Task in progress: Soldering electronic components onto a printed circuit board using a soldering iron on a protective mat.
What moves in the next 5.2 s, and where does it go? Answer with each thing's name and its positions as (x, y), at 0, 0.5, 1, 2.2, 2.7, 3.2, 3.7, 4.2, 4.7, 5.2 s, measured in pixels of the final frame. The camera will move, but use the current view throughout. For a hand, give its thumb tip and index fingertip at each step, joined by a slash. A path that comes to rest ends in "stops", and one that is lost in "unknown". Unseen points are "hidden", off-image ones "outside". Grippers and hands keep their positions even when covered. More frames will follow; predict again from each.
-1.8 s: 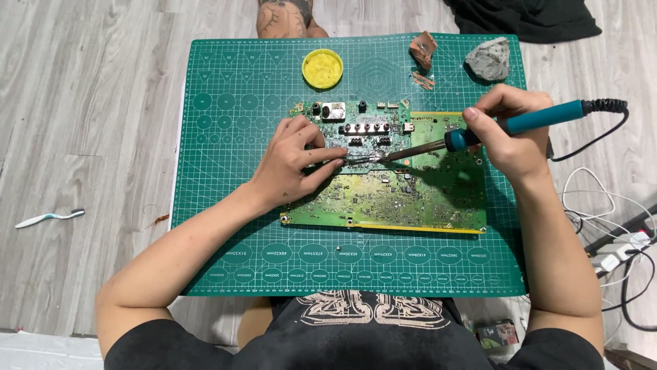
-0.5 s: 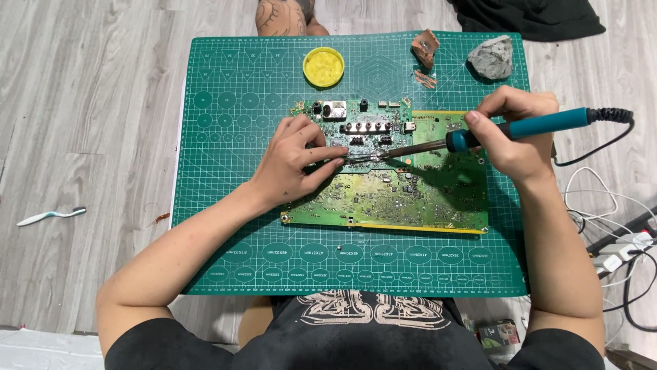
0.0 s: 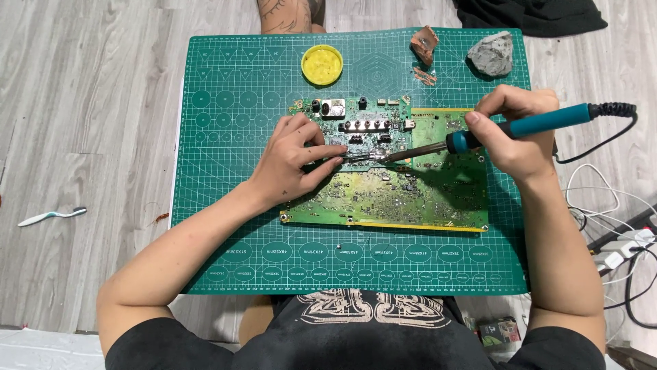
teal soldering iron: (513, 127) (524, 127) (514, 128) (521, 130) (522, 131) (512, 132) (519, 133) (514, 132) (518, 134) (525, 134)
right hand: (470, 118)/(480, 126) (477, 117)/(487, 123) (469, 118)/(481, 126) (477, 120)/(489, 127) (476, 121)/(490, 131) (467, 124)/(480, 130) (473, 126)/(485, 133) (469, 126)/(479, 132) (472, 127)/(481, 133) (479, 124)/(492, 132)

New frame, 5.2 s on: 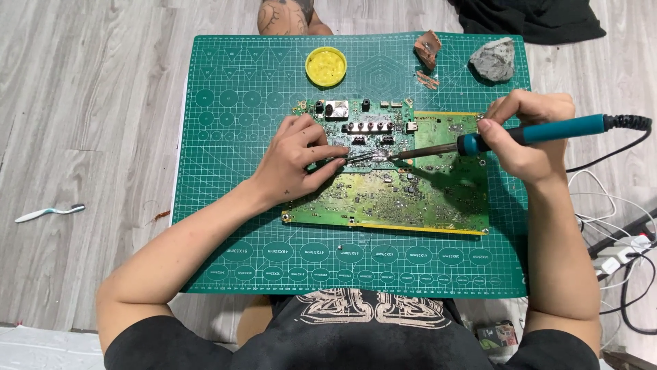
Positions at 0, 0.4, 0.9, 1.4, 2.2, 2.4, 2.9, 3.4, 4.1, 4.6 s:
teal soldering iron: (528, 135) (517, 136) (517, 132) (523, 133) (522, 135) stops
right hand: (481, 125)/(494, 133) (472, 128)/(483, 132) (474, 126)/(483, 129) (478, 126)/(484, 128) (479, 129)/(486, 132) (471, 134)/(478, 135) stops

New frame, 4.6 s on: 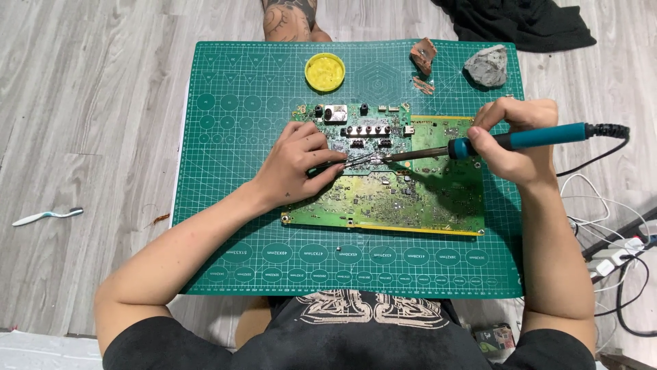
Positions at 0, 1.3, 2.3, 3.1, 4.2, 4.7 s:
teal soldering iron: (513, 140) (525, 107) (529, 110) (523, 112) stops
right hand: (471, 136)/(480, 139) (485, 96)/(494, 109) (487, 102)/(496, 116) (481, 105)/(491, 118) stops

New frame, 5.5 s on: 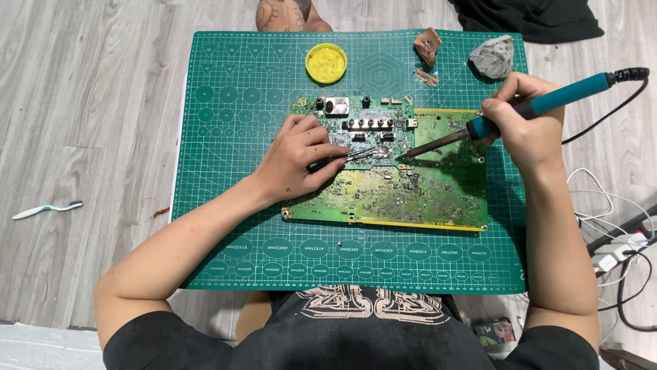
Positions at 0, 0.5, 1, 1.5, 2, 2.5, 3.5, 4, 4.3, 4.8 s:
right hand: (485, 103)/(496, 114) (479, 105)/(491, 115) (483, 104)/(493, 115) (484, 105)/(496, 115) (484, 104)/(495, 114) (485, 105)/(496, 115) (487, 109)/(496, 118) (483, 111)/(494, 119) (486, 110)/(494, 118) (498, 106)/(503, 113)

